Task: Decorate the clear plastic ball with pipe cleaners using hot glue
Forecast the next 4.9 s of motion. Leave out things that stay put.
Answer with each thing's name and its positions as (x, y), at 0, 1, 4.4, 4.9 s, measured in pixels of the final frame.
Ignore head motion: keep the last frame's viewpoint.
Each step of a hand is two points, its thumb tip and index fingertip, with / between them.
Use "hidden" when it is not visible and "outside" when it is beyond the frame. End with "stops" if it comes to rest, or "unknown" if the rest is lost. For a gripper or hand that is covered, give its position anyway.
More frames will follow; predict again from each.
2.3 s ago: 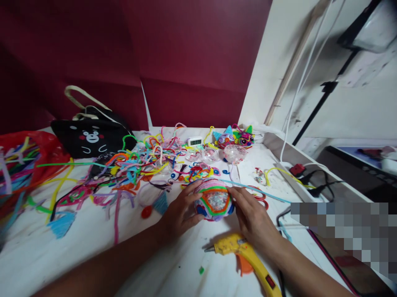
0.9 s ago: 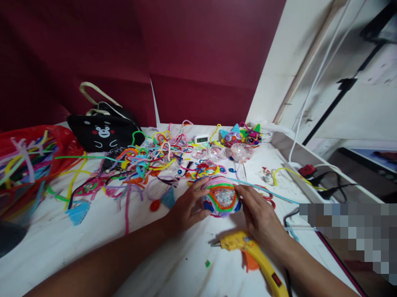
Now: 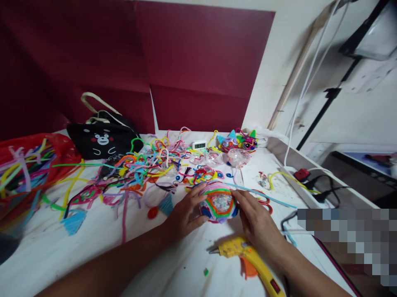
light purple pipe cleaner: (129, 193) (129, 193) hidden (134, 186)
right hand: (242, 210)/(229, 192) (244, 212)/(228, 191) (161, 175)/(155, 172) (146, 178)/(138, 180)

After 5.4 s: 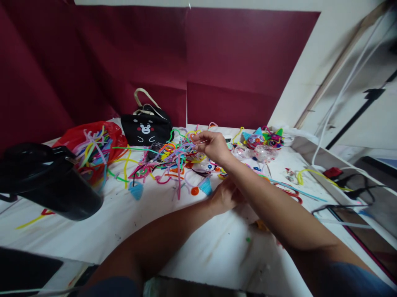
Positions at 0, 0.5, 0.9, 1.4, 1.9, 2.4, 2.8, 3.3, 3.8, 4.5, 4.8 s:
light purple pipe cleaner: (185, 149) (209, 141) (269, 171) (280, 193) (276, 178) (264, 188) (264, 190) (265, 192) (265, 191) (270, 183) (267, 179)
right hand: (195, 148)/(192, 143) (227, 145)/(225, 136) (292, 171)/(284, 162) (306, 194)/(303, 197) (299, 188)/(290, 184) (282, 206)/(272, 196) (282, 206)/(274, 197) (285, 208)/(277, 199) (283, 207)/(278, 200) (288, 191)/(284, 186) (279, 185)/(276, 182)

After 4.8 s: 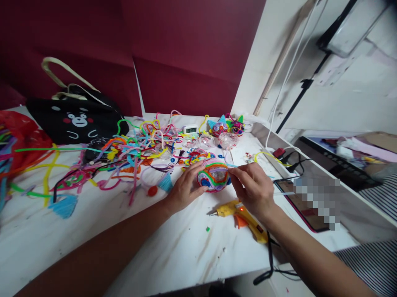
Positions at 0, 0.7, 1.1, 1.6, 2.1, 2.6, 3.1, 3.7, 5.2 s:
yellow hot glue gun: (239, 212) (239, 212) (239, 212) (239, 212) (239, 212) (239, 212) (239, 212) (239, 212) (267, 192)
light purple pipe cleaner: (221, 171) (219, 177) (218, 180) (219, 181) (223, 183) (226, 188) (224, 190) (256, 177) hidden
right hand: (232, 175)/(228, 172) (228, 187)/(223, 187) (227, 189)/(221, 189) (229, 192)/(220, 187) (228, 192)/(224, 183) (239, 195)/(236, 186) (238, 197)/(233, 194) (271, 192)/(270, 188) (269, 208)/(261, 190)

